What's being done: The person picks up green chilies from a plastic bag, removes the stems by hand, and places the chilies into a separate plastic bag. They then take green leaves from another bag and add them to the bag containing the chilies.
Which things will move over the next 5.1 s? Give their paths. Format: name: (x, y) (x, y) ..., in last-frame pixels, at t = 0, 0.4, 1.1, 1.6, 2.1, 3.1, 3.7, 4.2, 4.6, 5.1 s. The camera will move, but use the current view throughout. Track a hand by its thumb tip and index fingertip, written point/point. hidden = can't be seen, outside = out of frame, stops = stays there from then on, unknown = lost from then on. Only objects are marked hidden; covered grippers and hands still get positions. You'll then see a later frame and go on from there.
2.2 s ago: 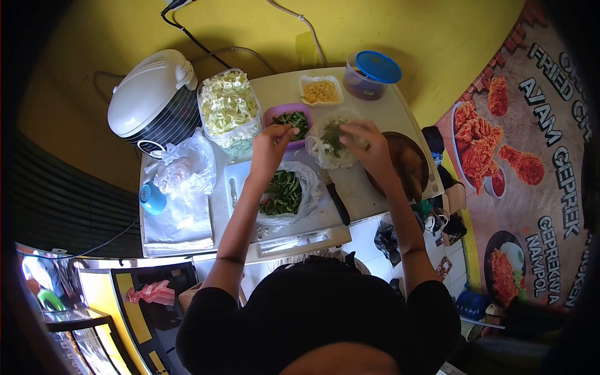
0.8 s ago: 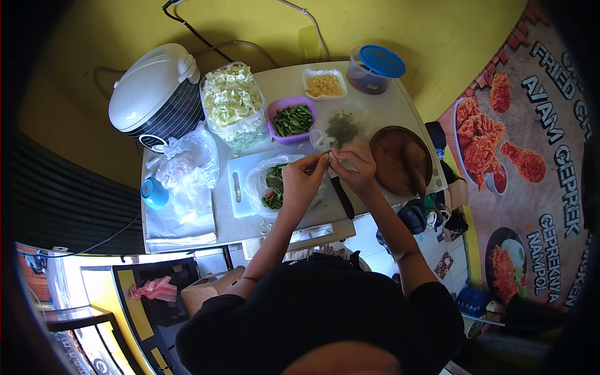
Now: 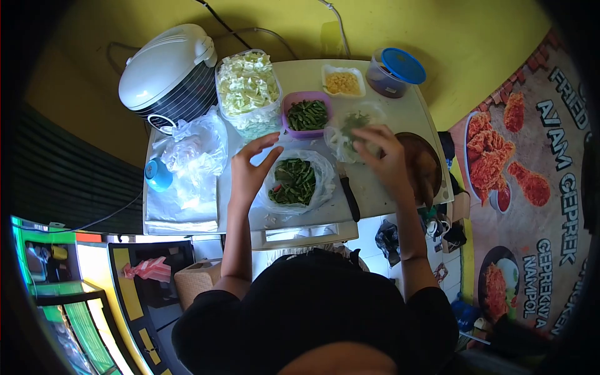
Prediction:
green chili: hidden hidden hidden (308, 172) (329, 162) (337, 178) (314, 117) hidden hidden hidden
left hand: (281, 151)/(277, 134) (273, 193)/(271, 177) (276, 197)/(275, 185) (277, 193)/(278, 180) (279, 174)/(283, 166) (335, 184)/(339, 179) (315, 124)/(312, 118) (334, 158)/(332, 146) (337, 162)/(336, 157) (294, 133)/(290, 116)
right hand: (359, 146)/(357, 132) (287, 184)/(285, 177) (303, 179)/(304, 174) (311, 182)/(310, 176) (331, 170)/(327, 157) (349, 183)/(347, 174) (367, 136)/(372, 127) (340, 153)/(338, 144) (342, 159)/(341, 152) (365, 130)/(364, 119)

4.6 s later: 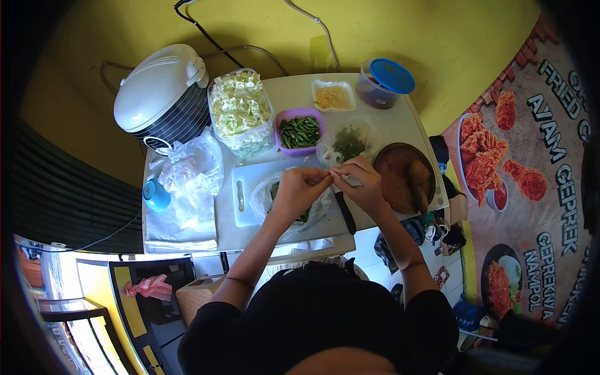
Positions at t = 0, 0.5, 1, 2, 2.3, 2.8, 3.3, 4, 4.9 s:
green chili: hidden hidden (292, 188) (309, 194) (321, 191) (336, 173) (308, 137) hidden hidden
left hand: (330, 178)/(329, 173) (287, 152)/(282, 135) (283, 207)/(280, 195) (304, 198)/(310, 193) (315, 194)/(316, 189) (336, 175)/(332, 172) (302, 142)/(301, 133) (329, 173)/(333, 170) (278, 210)/(272, 193)
right hand: (334, 176)/(334, 168) (356, 145)/(354, 135) (296, 191)/(294, 183) (318, 198)/(318, 192) (329, 197)/(330, 190) (340, 173)/(350, 175) (353, 148)/(353, 135) (334, 171)/(335, 167) (297, 189)/(289, 182)

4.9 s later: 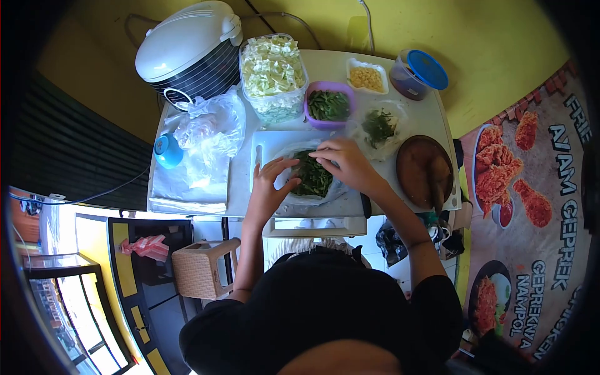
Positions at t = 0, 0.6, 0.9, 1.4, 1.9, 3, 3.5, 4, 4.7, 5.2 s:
green chili: hidden hidden hidden (300, 155) (312, 160) (349, 165) (338, 99) hidden hidden hidden
green chili: hidden hidden hidden hidden hidden hidden hidden (356, 164) (365, 156) hidden
left hand: (298, 181)/(295, 162) (291, 187)/(281, 159) (292, 184)/(282, 157) (289, 178)/(283, 159) (313, 167)/(310, 158) (347, 170)/(347, 165) (339, 106)/(338, 95) (359, 170)/(360, 162) (362, 163)/(363, 155) (339, 111)/(334, 102)
right hand: (321, 162)/(314, 154) (310, 159)/(309, 153) (302, 158)/(302, 154) (306, 157)/(303, 150) (316, 160)/(311, 156) (356, 171)/(358, 166) (393, 131)/(397, 122) (364, 165)/(362, 158) (370, 159)/(378, 161) (397, 127)/(395, 118)

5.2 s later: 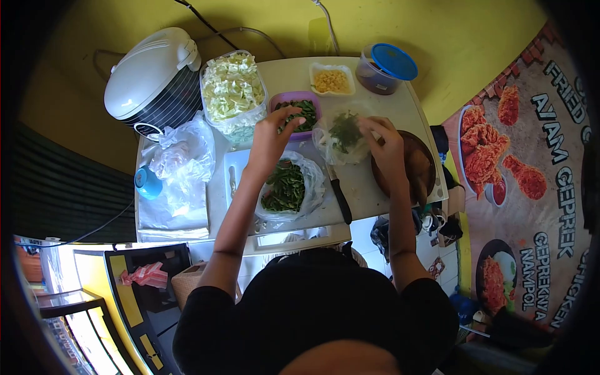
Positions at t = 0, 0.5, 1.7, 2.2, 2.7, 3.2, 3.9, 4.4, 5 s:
green chili: hidden hidden (283, 201) (295, 198) (317, 174) (311, 162) hidden hidden hidden
left hand: (301, 121)/(296, 113) (273, 202)/(269, 185) (275, 206)/(280, 200) (288, 202)/(291, 197) (313, 182)/(309, 177) (310, 170)/(307, 164) (263, 189)/(258, 172) (266, 205)/(262, 187) (272, 189)/(275, 180)
right hand: (364, 128)/(361, 119) (297, 184)/(294, 176) (291, 206)/(288, 201) (301, 203)/(308, 201) (327, 179)/(330, 172) (357, 148)/(357, 139) (299, 174)/(288, 164) (286, 184)/(284, 177) (271, 184)/(266, 177)

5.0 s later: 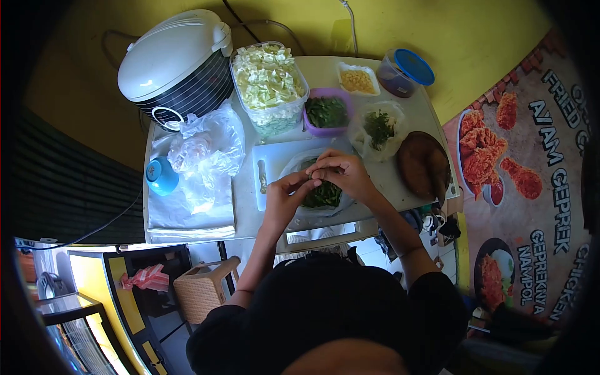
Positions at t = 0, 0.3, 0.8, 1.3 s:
green chili: (311, 176) (316, 175) (346, 186) (341, 120)
left hand: (313, 183)/(314, 174) (315, 180)/(320, 176) (344, 189)/(348, 190) (343, 127)/(338, 118)
right hand: (315, 177)/(309, 170) (327, 178)/(321, 170) (356, 195)/(358, 189) (393, 137)/(398, 133)

